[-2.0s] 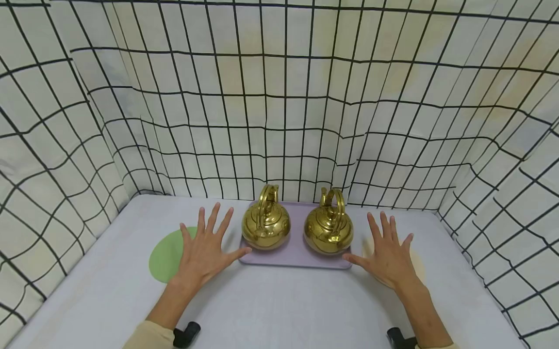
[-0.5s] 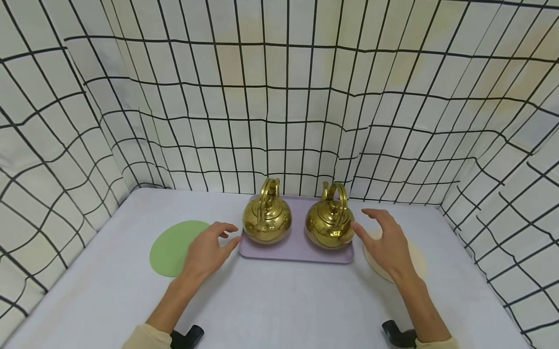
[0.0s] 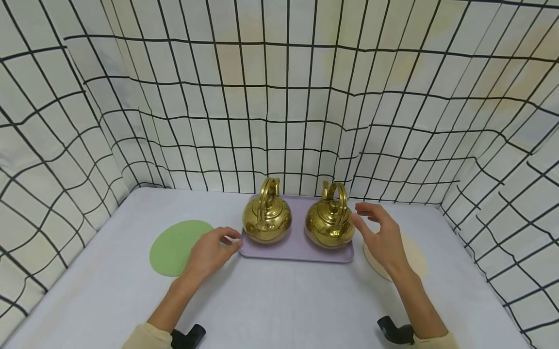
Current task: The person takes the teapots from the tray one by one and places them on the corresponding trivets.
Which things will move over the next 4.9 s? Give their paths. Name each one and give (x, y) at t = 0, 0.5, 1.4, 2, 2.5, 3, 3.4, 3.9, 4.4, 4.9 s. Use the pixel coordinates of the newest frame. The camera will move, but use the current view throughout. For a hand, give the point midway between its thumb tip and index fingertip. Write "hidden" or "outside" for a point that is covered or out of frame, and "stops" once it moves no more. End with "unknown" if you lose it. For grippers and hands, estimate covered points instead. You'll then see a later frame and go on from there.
gold teapot: (330, 222) (330, 222) (329, 222) (329, 222) (335, 221) (347, 219) (354, 219) (367, 223) (380, 226) (390, 231)
left hand: (231, 240) (234, 247) stops
right hand: (343, 210) (339, 205) (331, 209) (330, 209) (335, 206) (348, 205) (358, 206) (371, 211) (386, 215) (397, 222)

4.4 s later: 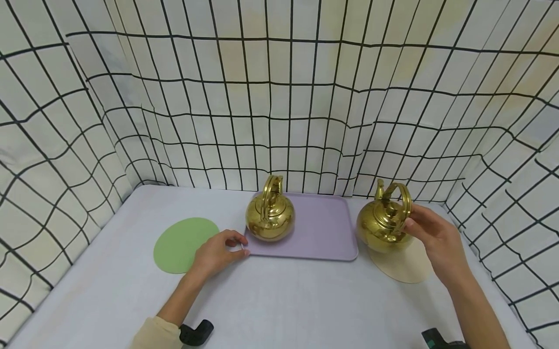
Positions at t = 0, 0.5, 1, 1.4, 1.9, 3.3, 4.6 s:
gold teapot: (384, 225) (394, 230) (401, 236) (404, 241) stops
right hand: (391, 214) (402, 220) (409, 225) (412, 231) (415, 233) (412, 212) (330, 233)

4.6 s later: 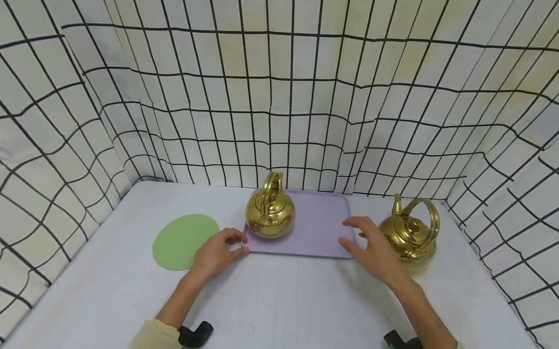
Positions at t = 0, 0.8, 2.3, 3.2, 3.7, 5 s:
gold teapot: (270, 211) (270, 211) (271, 211) (263, 205) (243, 203) (190, 224)
left hand: (236, 245) (228, 219) (254, 197) (245, 194) (222, 192) (161, 208)
right hand: (331, 231) (320, 244) (319, 248) stops

